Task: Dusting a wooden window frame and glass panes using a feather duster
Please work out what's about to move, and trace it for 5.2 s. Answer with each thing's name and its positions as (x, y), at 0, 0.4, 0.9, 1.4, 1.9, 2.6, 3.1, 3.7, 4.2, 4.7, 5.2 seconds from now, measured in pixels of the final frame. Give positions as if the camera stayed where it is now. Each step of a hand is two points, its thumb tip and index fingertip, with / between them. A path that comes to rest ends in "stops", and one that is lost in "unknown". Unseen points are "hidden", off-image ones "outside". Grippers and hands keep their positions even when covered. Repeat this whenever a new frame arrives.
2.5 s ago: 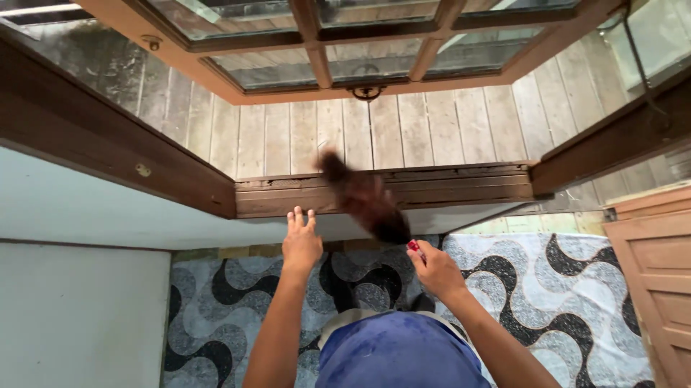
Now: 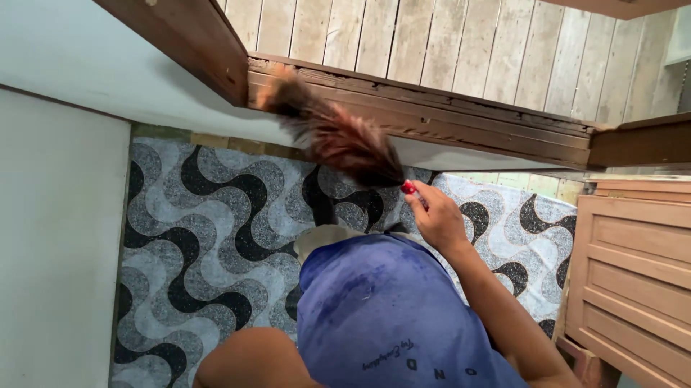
brown feather duster with red handle: (348, 140) (338, 117) (413, 120) (451, 150) (573, 184) (421, 155) (403, 157) (417, 155) (433, 149) (429, 146) (421, 153)
right hand: (406, 199)/(410, 183) (387, 187)/(393, 171) (440, 192)/(443, 185) (469, 223)/(471, 221) (535, 243)/(532, 241) (450, 216)/(455, 203) (446, 219)/(449, 203) (455, 220)/(459, 204) (454, 220)/(456, 204) (456, 218)/(460, 202) (464, 219)/(466, 205)

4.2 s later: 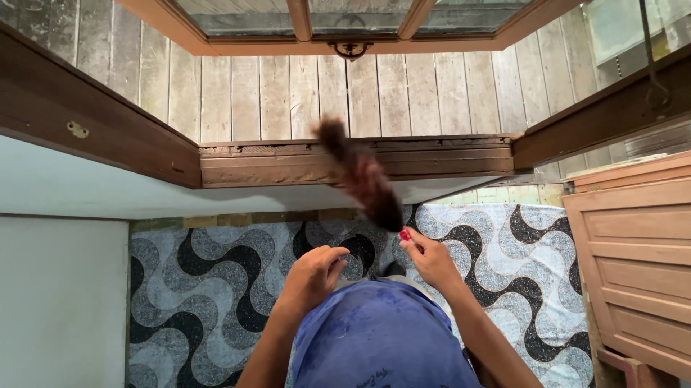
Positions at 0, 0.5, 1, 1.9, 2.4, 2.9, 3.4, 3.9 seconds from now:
brown feather duster with red handle: (368, 184) (365, 183) (359, 190) (362, 187) (382, 182) (402, 176) (372, 188) (360, 193)
right hand: (402, 244)/(404, 228) (404, 241)/(407, 226) (410, 240)/(412, 227) (402, 250)/(403, 231) (413, 244)/(418, 224) (423, 243)/(432, 225) (415, 249)/(422, 228) (410, 251)/(412, 228)

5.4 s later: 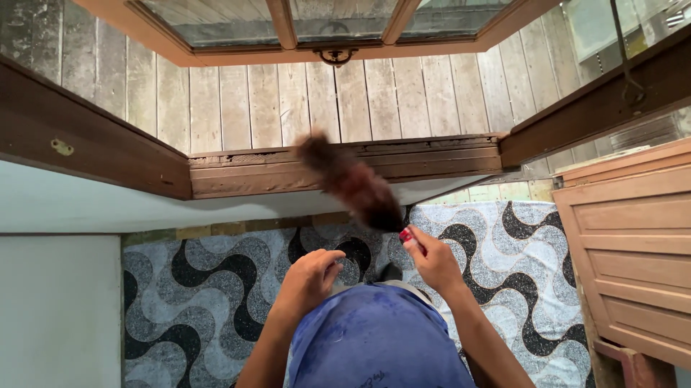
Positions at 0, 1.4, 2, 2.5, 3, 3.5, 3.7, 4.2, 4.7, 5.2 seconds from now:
brown feather duster with red handle: (357, 190) (431, 169) (411, 181) (431, 178) (334, 188) (281, 205) (250, 206) outside outside (283, 206)
left hand: (340, 268)/(343, 256) (346, 269)/(350, 257) (350, 269)/(354, 257) (359, 269)/(363, 257) (380, 265)/(374, 258) (327, 264)/(322, 260) (265, 277)/(263, 272) outside (75, 346)/(24, 342) (272, 289)/(255, 269)
right hand: (405, 245)/(407, 228) (438, 236)/(448, 217) (430, 254)/(436, 229) (426, 251)/(435, 230) (371, 251)/(367, 229) (339, 259)/(323, 247) (341, 265)/(326, 253) (365, 236)/(352, 222) (375, 233)/(364, 222) (363, 236)/(353, 227)

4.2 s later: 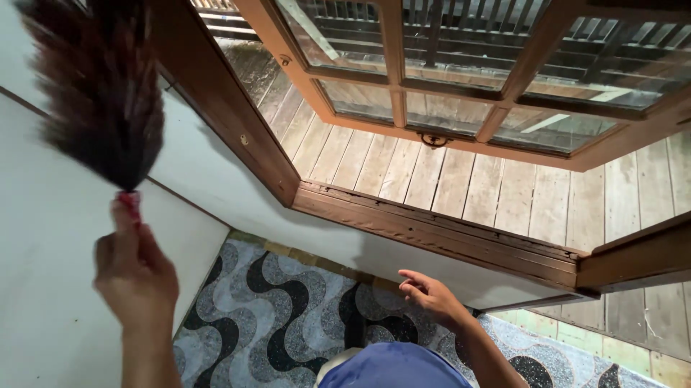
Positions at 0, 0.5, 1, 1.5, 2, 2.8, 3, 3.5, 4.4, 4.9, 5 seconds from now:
brown feather duster with red handle: (103, 92) (163, 116) (349, 239) (319, 227) (405, 226) (517, 276) (510, 279) (427, 248) (379, 248) (404, 244) (406, 243)
left hand: (148, 229)/(130, 205) (190, 247)/(174, 227) (311, 301)/(306, 278) (311, 297)/(307, 276) (368, 279)/(374, 261) (437, 285)/(454, 273) (433, 283)/(447, 270) (367, 286)/(374, 267) (329, 305)/(332, 284) (353, 299)/(359, 277) (354, 299)/(361, 277)
right hand: (404, 288)/(398, 274) (414, 292)/(409, 280) (403, 291)/(398, 281) (386, 287)/(383, 277) (420, 300)/(423, 289) (463, 345)/(471, 336) (464, 345)/(472, 336) (443, 324)/(447, 312) (399, 300)/(398, 289) (416, 302)/(416, 291) (415, 302)/(416, 291)

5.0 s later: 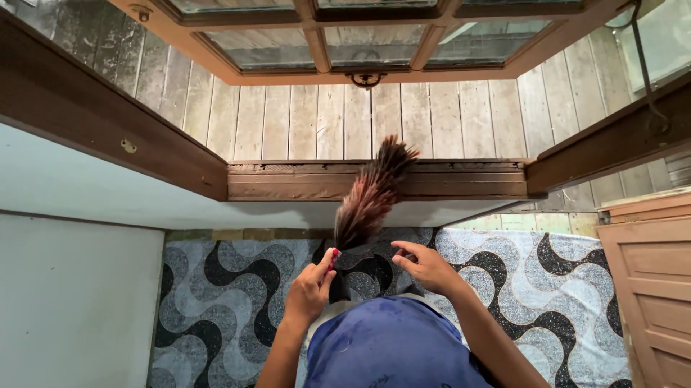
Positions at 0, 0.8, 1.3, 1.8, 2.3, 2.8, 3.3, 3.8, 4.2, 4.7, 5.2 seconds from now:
brown feather duster with red handle: (367, 200) (372, 202) (378, 205) (377, 205) (319, 194) (384, 198) (445, 185) (625, 140) (561, 162) (521, 106) (478, 37)
left hand: (332, 274)/(331, 250) (332, 272)/(334, 249) (331, 268)/(332, 246) (336, 271)/(335, 248) (304, 266)/(293, 250) (363, 279)/(363, 249) (390, 281)/(403, 262) (398, 269)/(407, 257) (408, 268)/(421, 255) (405, 268)/(410, 255) (404, 278)/(407, 261)
right hand: (395, 258)/(391, 245) (396, 258)/(393, 243) (397, 259)/(394, 245) (398, 259)/(395, 244) (398, 258)/(394, 246) (378, 268)/(376, 262) (423, 251)/(418, 254) (598, 260)/(583, 256) (573, 233)/(559, 236) (538, 192)/(534, 179) (518, 151)/(513, 146)

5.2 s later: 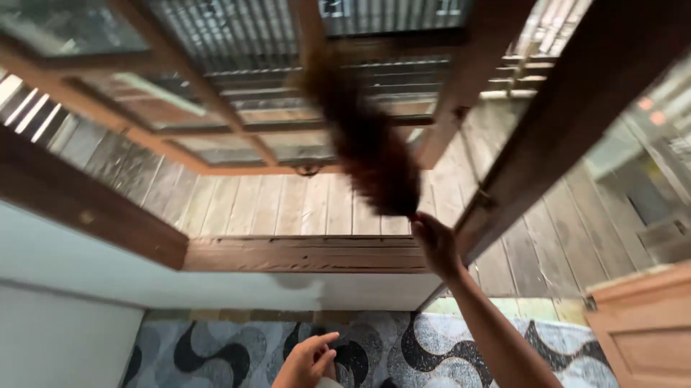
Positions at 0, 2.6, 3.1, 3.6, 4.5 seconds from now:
brown feather duster with red handle: (367, 140) (259, 155) (233, 135) (273, 174) (380, 251)
right hand: (412, 225)/(412, 222) (334, 181)/(335, 174) (298, 160)/(302, 153) (324, 189)/(328, 189) (418, 292)/(426, 286)

